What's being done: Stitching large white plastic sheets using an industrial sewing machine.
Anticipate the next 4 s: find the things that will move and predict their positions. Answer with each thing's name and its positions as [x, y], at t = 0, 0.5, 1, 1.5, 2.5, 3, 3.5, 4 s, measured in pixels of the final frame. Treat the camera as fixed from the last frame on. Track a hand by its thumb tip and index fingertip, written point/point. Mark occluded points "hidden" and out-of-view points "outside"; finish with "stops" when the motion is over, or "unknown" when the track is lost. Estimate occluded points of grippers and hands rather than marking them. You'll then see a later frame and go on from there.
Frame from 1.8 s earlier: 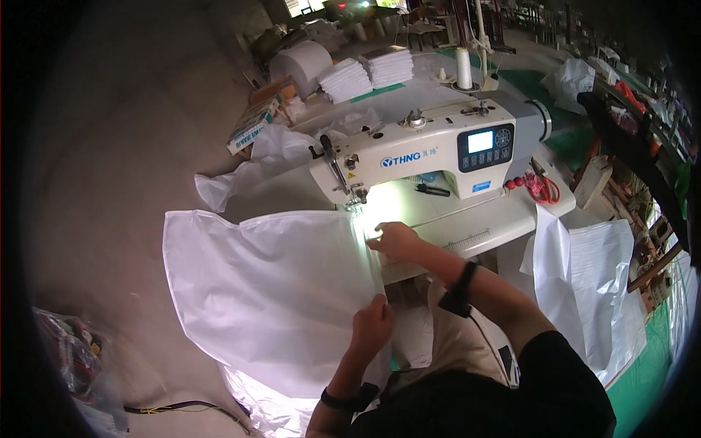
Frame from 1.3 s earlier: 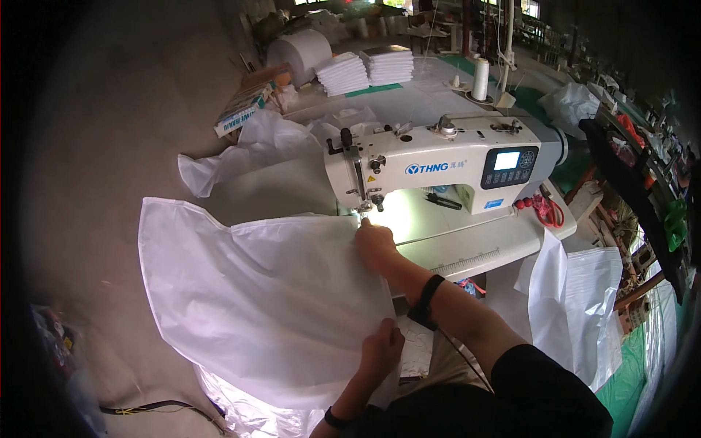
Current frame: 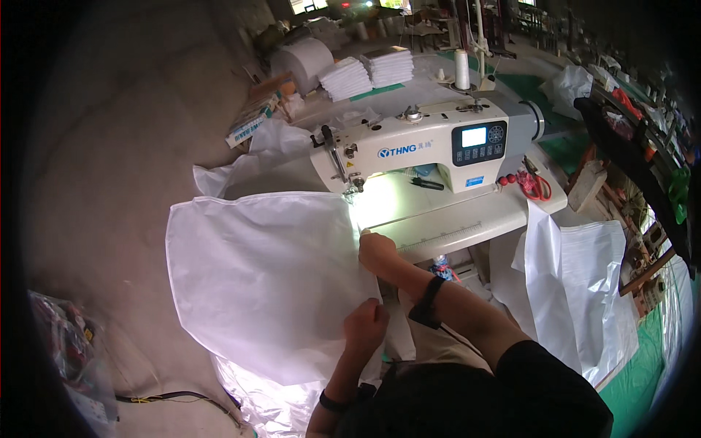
large white plastic bag with clear liner: [276, 287] [270, 272] [279, 268] [293, 245] [279, 248] [278, 286] [275, 298] [269, 297]
left hand: [381, 309]/[376, 311] [345, 295]/[340, 292] [279, 259]/[267, 250] [285, 274]/[277, 267] [248, 280]/[241, 270] [243, 282]/[239, 276] [272, 317]/[267, 303] [253, 287]/[252, 281]
right hand: [362, 249]/[370, 243] [372, 261]/[372, 243] [358, 230]/[359, 228] [361, 308]/[362, 313] [328, 315]/[334, 311] [360, 365]/[358, 371] [374, 359]/[375, 356] [320, 247]/[321, 251]

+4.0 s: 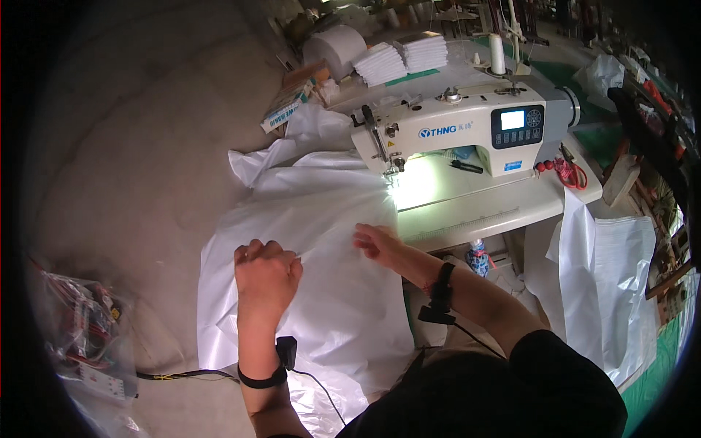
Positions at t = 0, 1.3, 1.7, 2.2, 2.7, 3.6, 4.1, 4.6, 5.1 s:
large white plastic bag with clear liner: [307, 274] [310, 297] [304, 302] [310, 294] [316, 277] [317, 251] [313, 252] [311, 240] [314, 224]
left hand: [290, 263]/[290, 257] [393, 344]/[388, 342] [376, 352]/[373, 350] [401, 374]/[401, 368] [413, 373]/[410, 365] [409, 305]/[408, 303] [406, 279]/[411, 280] [328, 254]/[318, 241] [317, 223]/[308, 213]
right hand: [359, 227]/[359, 231] [390, 361]/[395, 360] [362, 414]/[363, 410] [401, 239]/[400, 233] [400, 233]/[400, 218] [406, 251]/[411, 226] [407, 250]/[412, 228] [407, 242]/[409, 224] [399, 218]/[401, 215]

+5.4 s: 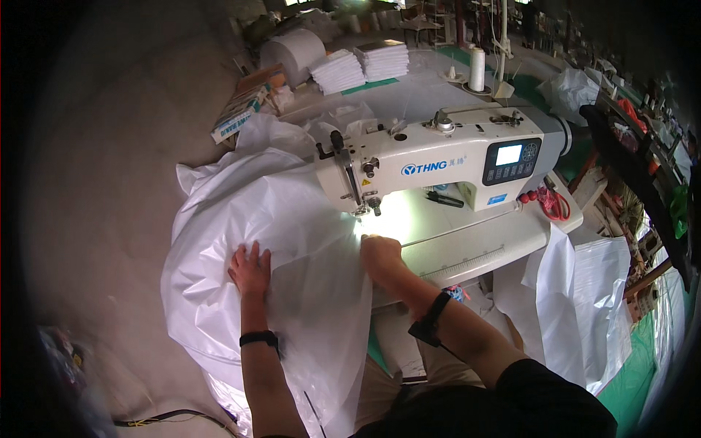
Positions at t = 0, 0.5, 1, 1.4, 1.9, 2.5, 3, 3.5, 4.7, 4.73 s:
large white plastic bag with clear liner: [272, 274] [265, 280] [276, 225] [283, 208] [286, 230] [274, 303] [280, 325] [280, 330] [277, 321] [277, 322]
left hand: [267, 257]/[256, 246] [261, 298]/[241, 288] [246, 246]/[240, 235] [230, 225]/[225, 217] [271, 297]/[259, 282] [279, 288]/[262, 275] [336, 323]/[323, 309] [313, 328]/[314, 330] [373, 335]/[373, 335] [375, 334]/[375, 334]
right hand: [367, 249]/[368, 248] [380, 325]/[376, 317] [357, 297]/[357, 290] [385, 301]/[387, 294] [378, 350]/[374, 339] [350, 385]/[346, 374] [377, 356]/[392, 322] [369, 335]/[372, 315] [385, 328]/[389, 319] [386, 326]/[391, 320]

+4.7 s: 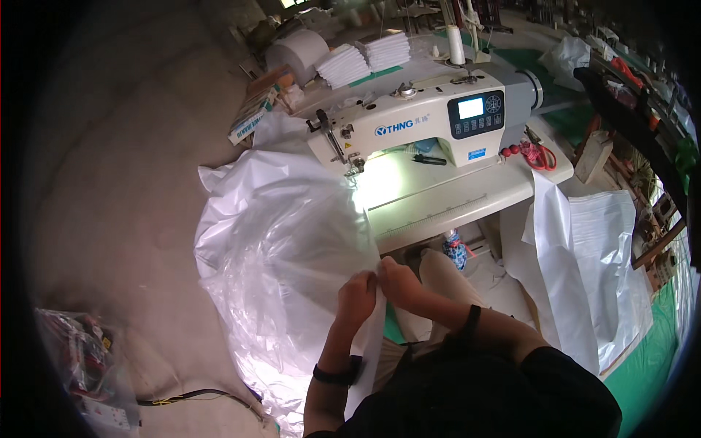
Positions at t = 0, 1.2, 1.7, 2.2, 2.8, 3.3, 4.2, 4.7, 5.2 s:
large white plastic bag with clear liner: [287, 274] [288, 247] [288, 245] [293, 267] [293, 263] [298, 261] [292, 263] [284, 247] [284, 234]
left hand: [371, 280]/[371, 281] [287, 245]/[278, 234] [290, 226]/[286, 218] [330, 288]/[313, 279] [401, 338]/[403, 333] [291, 292]/[282, 284] [289, 271]/[286, 263] [292, 262]/[286, 252] [286, 243]/[287, 234]
right hand: [382, 274]/[387, 269] [367, 223]/[368, 210] [386, 267]/[389, 258] [410, 352]/[404, 347] [387, 286]/[402, 277] [395, 326]/[398, 326] [377, 253]/[385, 243] [381, 252]/[380, 229] [374, 239]/[371, 227]

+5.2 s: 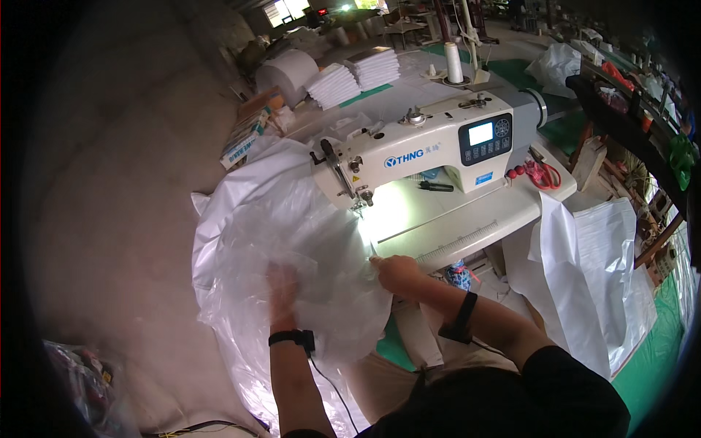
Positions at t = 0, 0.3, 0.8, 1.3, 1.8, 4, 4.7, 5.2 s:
large white plastic bag with clear liner: [287, 268] [294, 280] [304, 301] [301, 317] [304, 312] [310, 283] [337, 291] [338, 294]
left hand: [289, 277]/[290, 267] [344, 306]/[343, 302] [407, 344]/[389, 334] [414, 334]/[408, 319] [336, 412]/[334, 413] [418, 292]/[411, 285] [428, 294]/[431, 297] [427, 315]/[417, 311]
right hand: [383, 272]/[379, 260] [401, 323]/[405, 323] [416, 316]/[407, 312] [422, 328]/[418, 325] [445, 308]/[441, 307] [431, 291]/[428, 294] [432, 288]/[425, 287] [433, 288]/[421, 292]

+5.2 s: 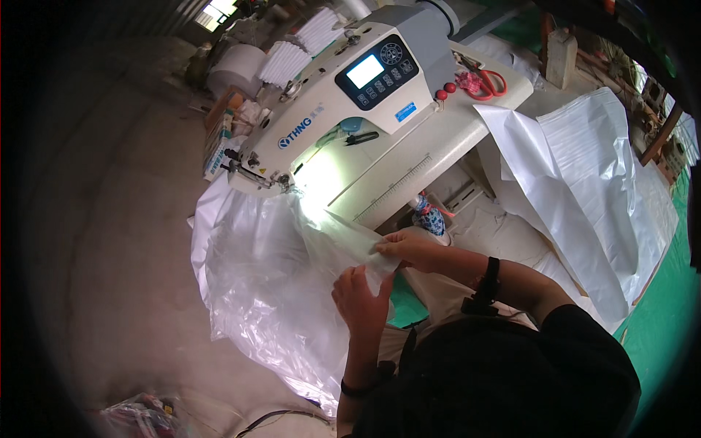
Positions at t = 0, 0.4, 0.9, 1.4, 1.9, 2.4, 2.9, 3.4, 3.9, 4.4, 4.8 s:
large white plastic bag with clear liner: [283, 279] [282, 281] [282, 282] [266, 270] [248, 266] [244, 258] [230, 248] stops
left hand: [376, 278]/[363, 276] [391, 264]/[384, 269] [407, 287]/[392, 287] [288, 366]/[278, 361] [265, 318]/[254, 311] [266, 282]/[260, 281] [250, 283]/[244, 275] [315, 231]/[313, 215] [307, 210]/[309, 206] stops
right hand: [377, 247]/[371, 252] [379, 252]/[377, 259] [381, 243]/[375, 236] [376, 295]/[360, 273] [348, 262]/[342, 248] [333, 224]/[332, 220] [325, 206]/[324, 205] [325, 208]/[319, 207] [316, 205]/[318, 202] stops

